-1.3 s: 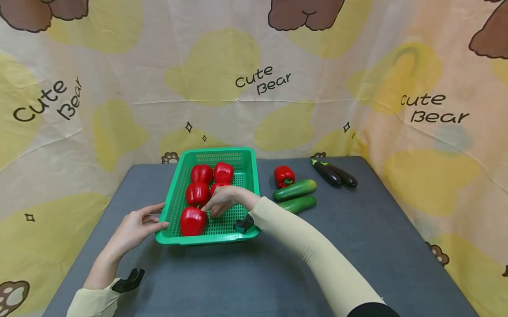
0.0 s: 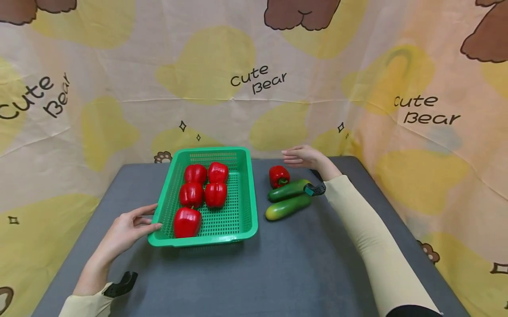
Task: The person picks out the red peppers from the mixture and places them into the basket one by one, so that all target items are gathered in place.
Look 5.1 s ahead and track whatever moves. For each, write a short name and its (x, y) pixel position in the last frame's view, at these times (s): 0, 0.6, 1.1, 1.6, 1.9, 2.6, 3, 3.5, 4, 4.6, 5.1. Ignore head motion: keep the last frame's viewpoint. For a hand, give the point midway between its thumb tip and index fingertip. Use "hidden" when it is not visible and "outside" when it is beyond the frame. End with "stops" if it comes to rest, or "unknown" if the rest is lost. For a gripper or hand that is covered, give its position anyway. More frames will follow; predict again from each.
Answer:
red bell pepper: (279, 177) (279, 177) (279, 177) (280, 177) (279, 176) (272, 175) (270, 173) (268, 173) (268, 174) (272, 172) (273, 168)
right hand: (281, 153) (287, 164) (282, 169) (278, 169) (278, 171) (274, 169) (273, 169) (269, 172) (268, 172) (270, 170) (271, 164)

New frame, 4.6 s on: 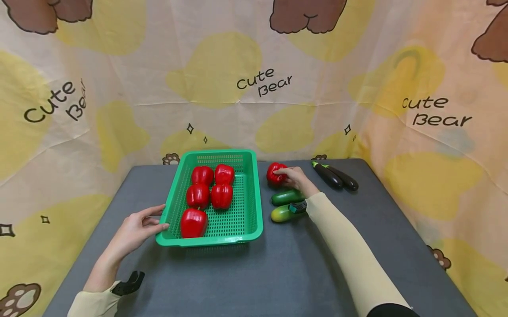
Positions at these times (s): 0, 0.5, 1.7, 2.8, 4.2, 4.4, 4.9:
red bell pepper: (277, 174) (278, 170) (250, 176) (220, 198) (219, 217) stops
right hand: (276, 172) (276, 166) (245, 173) (213, 196) (213, 215) stops

